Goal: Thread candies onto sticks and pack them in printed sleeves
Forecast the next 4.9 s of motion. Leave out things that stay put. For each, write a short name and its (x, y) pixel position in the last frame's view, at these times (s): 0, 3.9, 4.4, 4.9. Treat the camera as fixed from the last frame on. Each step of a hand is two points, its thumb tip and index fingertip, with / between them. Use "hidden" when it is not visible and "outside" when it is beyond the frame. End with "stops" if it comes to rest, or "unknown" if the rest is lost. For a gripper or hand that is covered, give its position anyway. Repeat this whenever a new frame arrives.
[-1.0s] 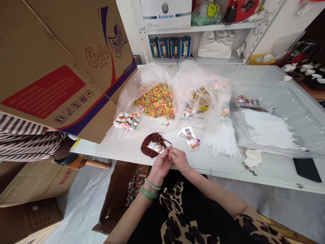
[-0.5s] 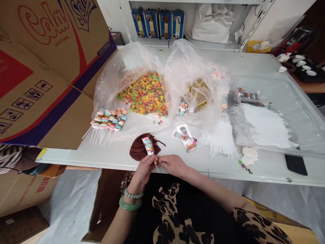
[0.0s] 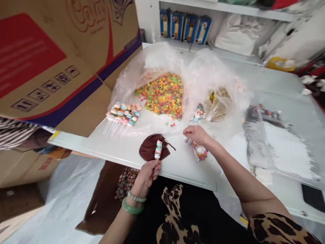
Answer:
pastel candy skewer in printed sleeve: (158, 150) (152, 196) (138, 196) hidden
left hand: (159, 160)/(159, 164) (156, 197)/(156, 190) (139, 203)/(139, 200) (123, 137)/(127, 138)
right hand: (185, 135)/(182, 137) (156, 190)/(161, 188) (150, 189)/(152, 192) (155, 157)/(154, 161)

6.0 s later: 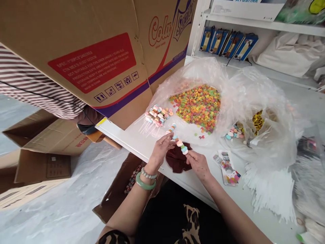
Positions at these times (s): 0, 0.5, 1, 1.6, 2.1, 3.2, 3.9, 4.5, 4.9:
pastel candy skewer with green slice: (181, 145) (186, 147) (198, 143) (199, 159) (206, 183) (199, 183) (245, 172) (240, 165) (241, 176)
clear printed candy sleeve: (220, 162) (220, 162) (220, 162) (220, 162) (220, 162) (220, 162) (220, 162) (230, 168) (230, 191)
left hand: (171, 138)/(173, 136) (184, 135)/(182, 134) (172, 112)/(172, 113) (195, 147)/(195, 145) (202, 172)/(198, 162) (197, 172)/(198, 173) (176, 156)/(175, 152) (175, 154)/(173, 155) (231, 186)/(228, 188)
right hand: (186, 154)/(187, 163) (191, 154)/(190, 159) (202, 151)/(200, 156) (207, 169)/(206, 176) (215, 194)/(215, 203) (205, 192)/(205, 199) (245, 184)/(244, 188) (241, 176)/(241, 181) (240, 192)/(239, 194)

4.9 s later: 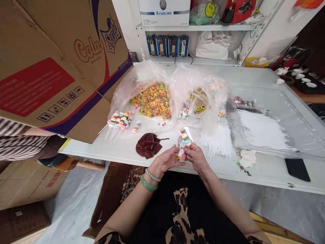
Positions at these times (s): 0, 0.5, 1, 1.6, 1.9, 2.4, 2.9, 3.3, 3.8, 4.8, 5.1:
pastel candy skewer with green slice: (185, 137) (180, 140) (180, 137) (177, 137) (169, 138) (174, 138) (177, 140) (180, 135) (174, 139) (177, 137) (187, 142)
clear printed candy sleeve: (181, 150) (170, 151) (170, 145) (168, 147) (160, 149) (161, 145) (167, 144) (170, 141) (167, 144) (167, 142) (162, 140)
left hand: (179, 146)/(182, 150) (175, 147)/(175, 150) (174, 141)/(177, 144) (165, 142)/(171, 147) (165, 146)/(166, 151) (167, 147)/(170, 148) (175, 144)/(173, 147) (176, 140)/(175, 145) (169, 138)/(168, 138) (170, 142)/(171, 143) (163, 137)/(165, 140)
right hand: (185, 148)/(188, 150) (179, 150)/(183, 153) (177, 147)/(177, 147) (174, 148)/(179, 149) (168, 148)/(174, 150) (170, 148)/(175, 151) (177, 148)/(179, 153) (176, 145)/(176, 146) (174, 148)/(172, 149) (178, 144)/(181, 150) (191, 150)/(193, 157)

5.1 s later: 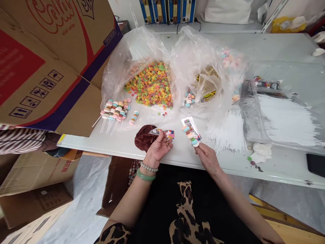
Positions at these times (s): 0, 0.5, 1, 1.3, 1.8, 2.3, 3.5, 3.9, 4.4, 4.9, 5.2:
pastel candy skewer with green slice: (191, 136) (186, 139) (182, 130) (188, 129) (188, 127) (188, 126) (186, 141) (187, 141) (185, 142) stops
left hand: (163, 131)/(165, 134) (164, 131)/(165, 133) (171, 133)/(172, 135) (175, 136)/(174, 138) (175, 137)/(173, 136) (174, 135)/(174, 136) (164, 131)/(167, 136) (165, 132)/(167, 136) stops
right hand: (196, 147)/(198, 154) (191, 149)/(194, 157) (182, 142)/(181, 144) (183, 141)/(183, 144) (181, 139)/(183, 144) (182, 138)/(180, 136) (194, 149)/(190, 150) (194, 148)/(191, 150) (199, 149)/(194, 146) (196, 151)/(192, 151) (195, 150)/(192, 152)

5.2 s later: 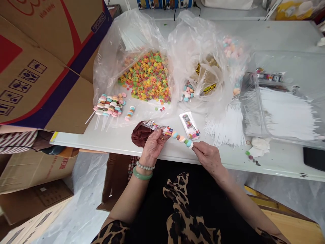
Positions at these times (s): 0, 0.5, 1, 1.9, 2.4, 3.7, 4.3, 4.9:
pastel candy skewer with green slice: (182, 139) (182, 138) (181, 142) (176, 141) (174, 141) (171, 139) stops
clear printed candy sleeve: (158, 128) (160, 127) (163, 133) (159, 134) (159, 133) (156, 131) stops
left hand: (162, 128)/(163, 129) (164, 130)/(164, 130) (167, 133)/(171, 136) (170, 137)/(171, 137) (168, 135)/(171, 136) (166, 135)/(169, 133) (166, 134)/(171, 136) (163, 132)/(166, 130)
right hand: (194, 146)/(191, 148) (195, 147)/(193, 149) (190, 151)/(188, 152) (190, 147)/(187, 148) (182, 148)/(181, 151) (179, 147)/(177, 151) (176, 145)/(174, 147) (174, 146)/(174, 148)

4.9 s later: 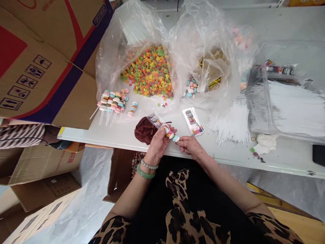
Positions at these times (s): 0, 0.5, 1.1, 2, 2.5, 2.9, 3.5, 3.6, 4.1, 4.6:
left hand: (166, 127)/(169, 126) (165, 128)/(170, 130) (166, 133)/(165, 137) (170, 135)/(169, 136) (169, 136)/(169, 137) (170, 137)/(170, 142) (161, 132)/(162, 134) (161, 130)/(162, 129) (166, 129)/(169, 129) (168, 130)/(167, 130)

